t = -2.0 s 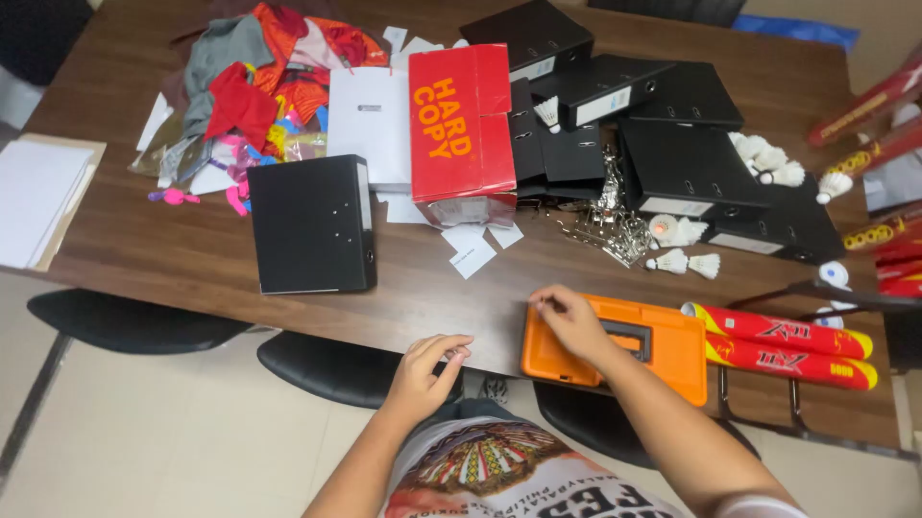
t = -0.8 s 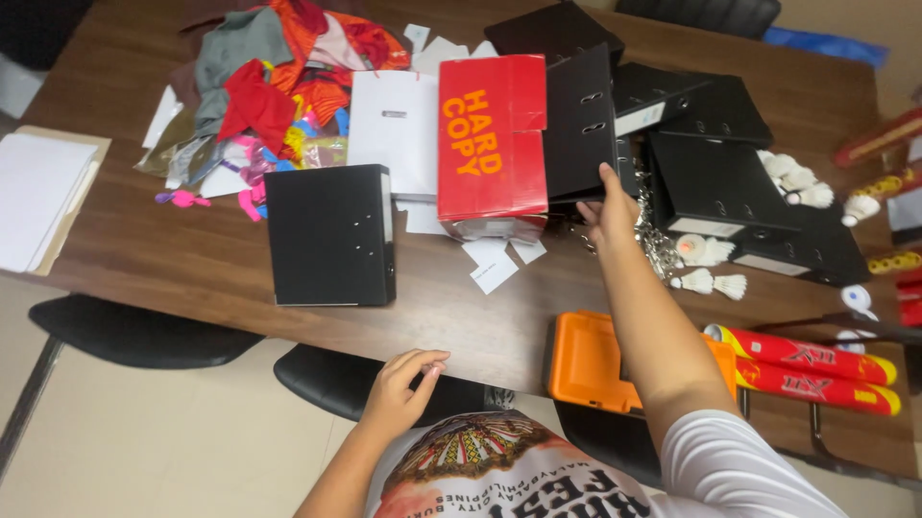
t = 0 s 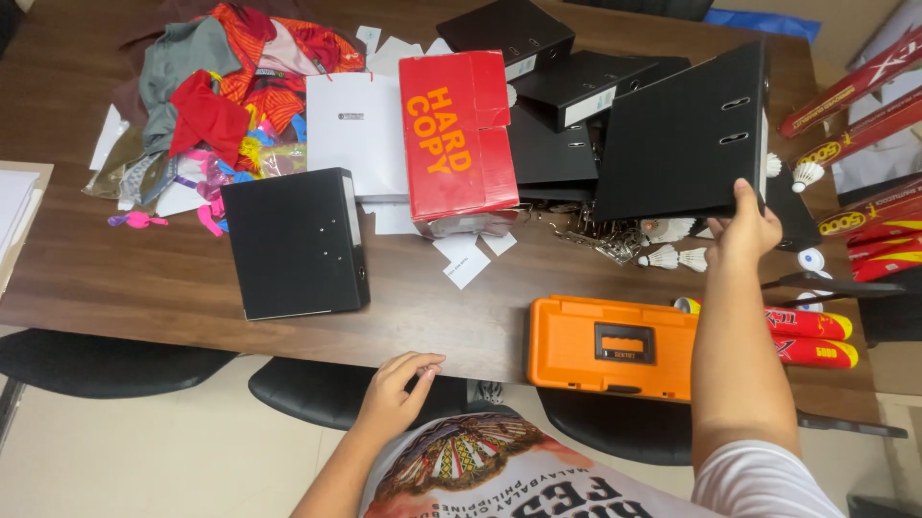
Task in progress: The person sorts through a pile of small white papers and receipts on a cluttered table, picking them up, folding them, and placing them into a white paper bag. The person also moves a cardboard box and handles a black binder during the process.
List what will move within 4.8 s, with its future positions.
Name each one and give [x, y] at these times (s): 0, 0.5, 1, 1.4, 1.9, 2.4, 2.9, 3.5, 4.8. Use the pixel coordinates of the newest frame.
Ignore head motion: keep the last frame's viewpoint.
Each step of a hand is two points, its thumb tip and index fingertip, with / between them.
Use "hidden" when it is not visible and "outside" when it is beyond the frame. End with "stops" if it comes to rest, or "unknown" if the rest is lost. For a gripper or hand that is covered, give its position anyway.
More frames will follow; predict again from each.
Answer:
black lever arch binder: [684, 132] [671, 149] [654, 164] [656, 152] stops
red Hard Copy cardboard box: [460, 140] [460, 140] [460, 140] [460, 140] [449, 140] [458, 168] [467, 210] [449, 223] [666, 327]
left hand: [433, 372]/[439, 361] [433, 378]/[439, 367] [439, 375]/[445, 366] [438, 372]/[444, 364] [412, 379]/[419, 369] [395, 377]/[402, 367] [333, 331]/[334, 307] [352, 316]/[366, 293] [487, 368]/[478, 322]
right hand: [743, 181]/[747, 191] [735, 172]/[734, 190] [728, 193]/[712, 201] [609, 206]/[615, 203] [478, 180]/[484, 170] [527, 222]/[530, 201] [553, 304]/[535, 297] [563, 301]/[634, 251] [585, 430]/[580, 432]

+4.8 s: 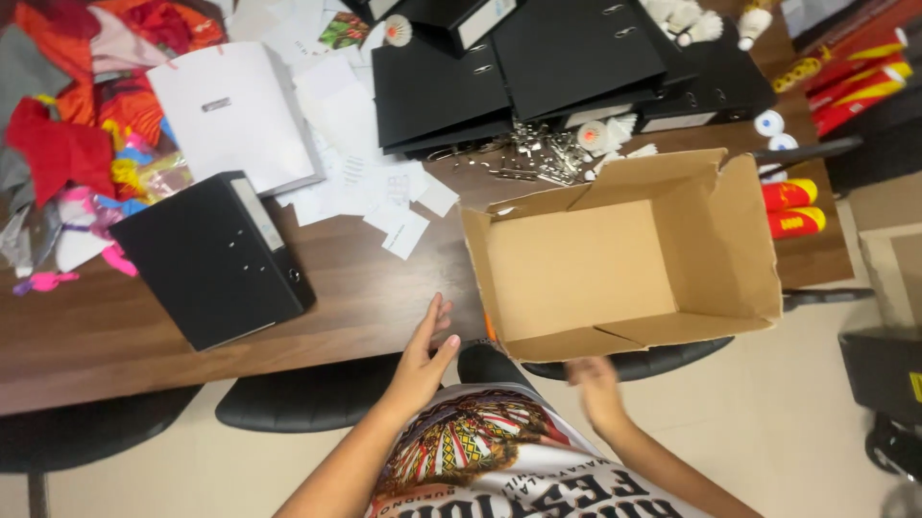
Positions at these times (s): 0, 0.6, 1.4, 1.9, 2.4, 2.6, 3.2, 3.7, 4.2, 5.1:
red Hard Copy cardboard box: [617, 259] [617, 259] [617, 259] [593, 262] [578, 257] [563, 298] stops
bunch of small white papers: [405, 235] [405, 235] [409, 287] [401, 333] [391, 341] [379, 335] [285, 312] [310, 303] [346, 298] [307, 310]
small white paper slip: hidden [400, 220] [397, 266] [384, 268] [384, 268] [384, 268] [391, 277] [382, 278] [353, 293] hidden
left hand: [456, 341]/[436, 295] [364, 346]/[363, 322] [386, 325]/[391, 315] [403, 317]/[415, 310] [393, 327]/[405, 320] [379, 321]/[393, 314] [298, 327]/[300, 286] [320, 309]/[323, 280] [353, 302]/[362, 284] [314, 315]/[322, 296]
right hand: [576, 362]/[571, 363] [429, 293]/[428, 285] [412, 288]/[418, 277] [450, 336]/[455, 304] [460, 356]/[460, 324] [449, 360]/[447, 330] [408, 282]/[414, 260] [398, 288]/[399, 281] [374, 305]/[385, 297] [439, 232]/[446, 222]

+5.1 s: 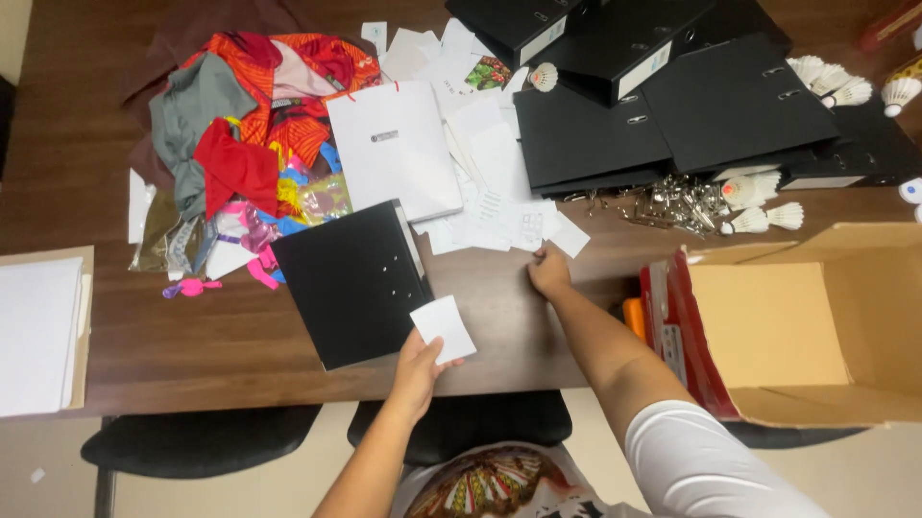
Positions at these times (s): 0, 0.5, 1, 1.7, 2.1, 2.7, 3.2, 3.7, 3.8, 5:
bunch of small white papers: [444, 329] [469, 313] [461, 307] [469, 320] [479, 323] [473, 322] [448, 318] [438, 303] [437, 305] [464, 317]
small white paper slip: [529, 227] [537, 236] [547, 257] [503, 319] [491, 321] [474, 321] hidden hidden hidden hidden
small white paper slip: [568, 235] [568, 235] [568, 235] [568, 235] [568, 235] [568, 235] [568, 235] [553, 254] [552, 256] [458, 352]
left hand: [439, 336]/[444, 317] [464, 320]/[473, 304] [456, 316]/[462, 296] [466, 331]/[475, 306] [464, 333]/[475, 305] [466, 336]/[477, 306] [446, 334]/[448, 308] [431, 320]/[437, 295] [431, 320]/[437, 294] [446, 322]/[464, 307]
right hand: [532, 264]/[538, 255] [520, 254]/[519, 227] [557, 255]/[566, 239] [509, 311]/[506, 290] [497, 318]/[503, 284] [485, 324]/[493, 301] [541, 290]/[543, 280] [560, 266]/[578, 259] [561, 269]/[577, 263] [488, 328]/[491, 323]

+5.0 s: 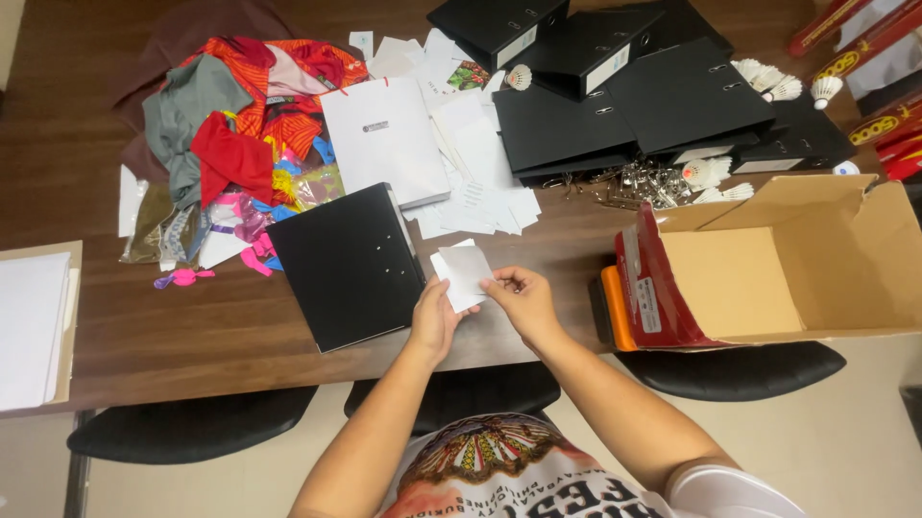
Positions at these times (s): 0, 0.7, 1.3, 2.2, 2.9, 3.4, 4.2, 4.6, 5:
bunch of small white papers: [461, 275] [466, 270] [446, 273] [434, 271] [437, 282] [429, 281] [446, 265] [462, 279] [461, 280]
small white paper slip: hidden hidden hidden [520, 226] [506, 228] [499, 222] [487, 260] [466, 275] [462, 280]
left hand: [444, 279]/[460, 267] [458, 279]/[467, 262] [439, 287]/[446, 262] [429, 285]/[434, 263] [432, 295]/[436, 273] [425, 293]/[429, 274] [444, 276]/[453, 259] [437, 280]/[458, 271] [439, 283]/[460, 272]
right hand: [484, 283]/[486, 279] [483, 288]/[493, 277] [514, 269]/[519, 265] [514, 238]/[535, 223] [501, 237]/[514, 221] [505, 239]/[519, 229] [493, 271]/[487, 260] [478, 290]/[485, 262] [474, 295]/[485, 257]

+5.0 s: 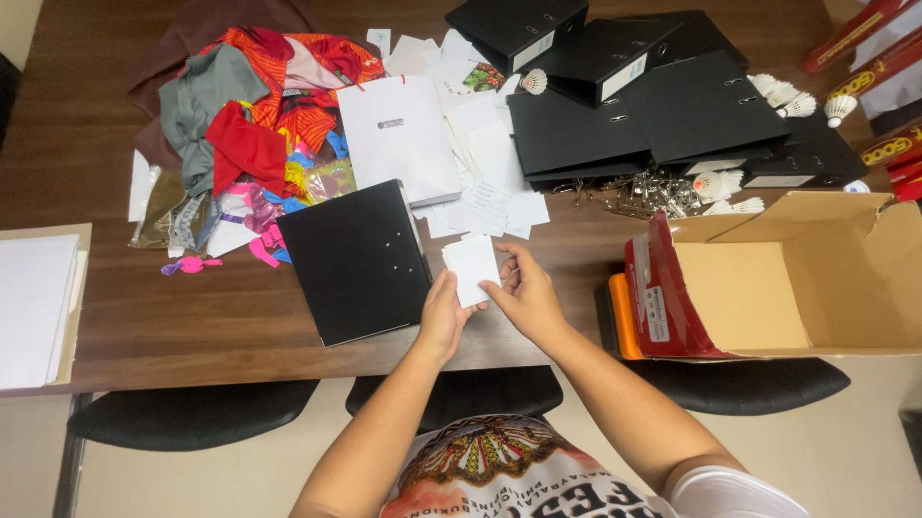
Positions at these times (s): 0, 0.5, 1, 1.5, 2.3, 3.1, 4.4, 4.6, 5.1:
bunch of small white papers: [471, 269] [463, 270] [442, 269] [441, 270] [446, 276] [464, 285] [449, 270] [452, 269] [466, 272]
bunch of white receipts: hidden [530, 204] [530, 217] [519, 227] [526, 245] [489, 273] [516, 249] [518, 257] [499, 269]
left hand: [449, 272]/[470, 262] [454, 280]/[463, 263] [434, 280]/[442, 261] [433, 278]/[439, 260] [437, 285]/[447, 271] [456, 291]/[468, 276] [438, 285]/[450, 268] [440, 286]/[449, 267] [456, 290]/[460, 271]
right hand: [483, 285]/[497, 247] [475, 285]/[481, 249] [531, 245]/[535, 228] [531, 222]/[534, 207] [530, 251]/[527, 244] [513, 270]/[484, 267] [522, 258]/[526, 239] [527, 258]/[525, 249] [507, 273]/[501, 267]

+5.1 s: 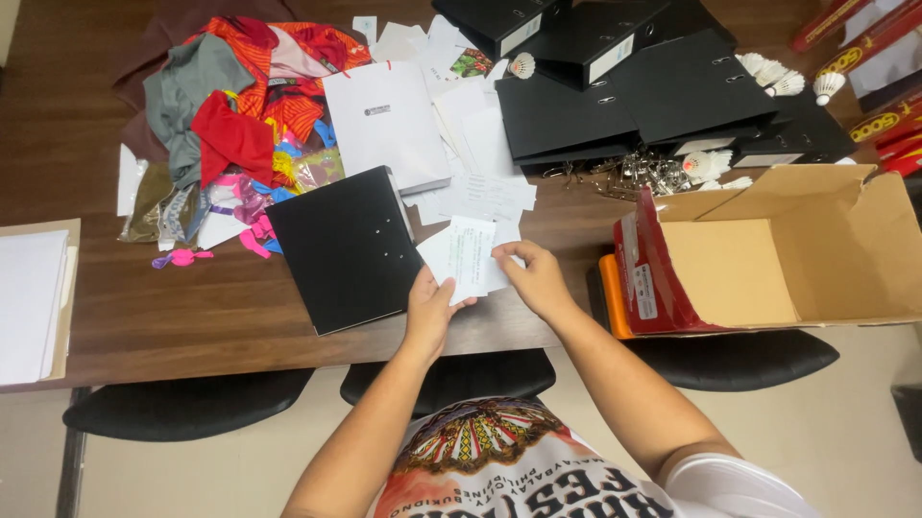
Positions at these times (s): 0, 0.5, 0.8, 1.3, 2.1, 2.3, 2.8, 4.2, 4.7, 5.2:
bunch of small white papers: [461, 259] [469, 270] [472, 274] [469, 269] [473, 270] [471, 270] [474, 275] [454, 273] [467, 281] [462, 277]
bunch of white receipts: [494, 255] [493, 268] [485, 271] [494, 265] [496, 267] [502, 268] [497, 275] [518, 247] [491, 266] [533, 253]
left hand: [451, 278]/[455, 258] [442, 272]/[456, 264] [457, 280]/[467, 268] [448, 277]/[456, 263] [461, 286]/[459, 265] [458, 284]/[457, 264] [460, 287]/[460, 265] [447, 283]/[453, 266] [466, 287]/[466, 274] [458, 285]/[457, 267]
right hand: [502, 259]/[496, 253] [498, 265]/[496, 265] [487, 270]/[488, 265] [502, 260]/[497, 260] [503, 262]/[498, 256] [511, 262]/[504, 255] [499, 271]/[492, 266] [525, 246]/[521, 243] [498, 287]/[486, 280] [527, 269]/[526, 251]

